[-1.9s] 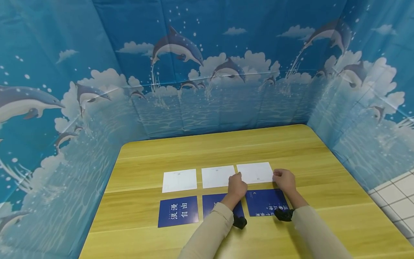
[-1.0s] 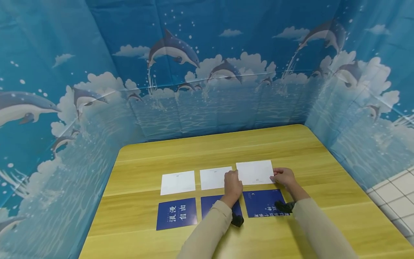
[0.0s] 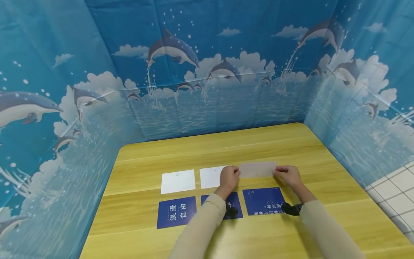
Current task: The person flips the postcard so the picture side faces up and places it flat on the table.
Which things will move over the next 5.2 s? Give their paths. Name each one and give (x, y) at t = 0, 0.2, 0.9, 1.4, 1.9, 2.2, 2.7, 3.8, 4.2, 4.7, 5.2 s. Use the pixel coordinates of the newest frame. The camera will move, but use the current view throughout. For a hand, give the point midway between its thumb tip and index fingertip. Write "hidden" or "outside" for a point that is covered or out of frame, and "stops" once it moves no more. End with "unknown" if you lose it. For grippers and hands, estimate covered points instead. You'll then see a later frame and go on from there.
red postcard with white back: (257, 169) (259, 173) (259, 176) (259, 178) (256, 175) stops
left hand: (247, 171) (247, 173) (248, 178) (247, 178) (246, 174) (247, 177) (248, 179) (214, 167) (204, 172) (203, 179) (205, 172)
right hand: (281, 171) (282, 172) (282, 176) (282, 173) (277, 172) (275, 172) (275, 172) (249, 168) (242, 171) (239, 172) (238, 172)

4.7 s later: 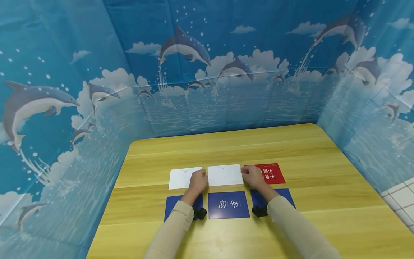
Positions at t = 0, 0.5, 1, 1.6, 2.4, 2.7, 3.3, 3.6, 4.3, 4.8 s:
red postcard with white back: (225, 175) (223, 175) (223, 174) (225, 172) (225, 174) (226, 177) (227, 184) (226, 183) (225, 178) (225, 175)
left hand: (211, 177) (213, 171) (212, 175) (215, 169) (215, 170) (215, 176) (216, 187) (216, 187) (215, 182) (217, 179)
right hand: (247, 172) (246, 172) (247, 172) (248, 168) (249, 169) (250, 172) (252, 184) (251, 184) (248, 178) (245, 178)

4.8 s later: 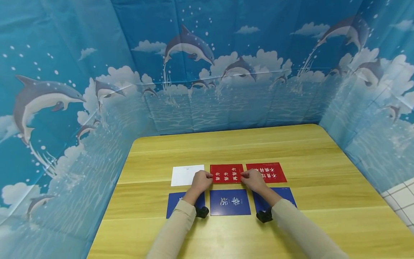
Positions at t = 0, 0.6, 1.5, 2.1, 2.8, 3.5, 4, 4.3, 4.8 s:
left hand: (219, 177) (218, 180) (207, 168) (177, 167) (177, 170) (179, 177) (178, 172) stops
right hand: (247, 176) (246, 178) (242, 176) (217, 174) (211, 179) (209, 174) stops

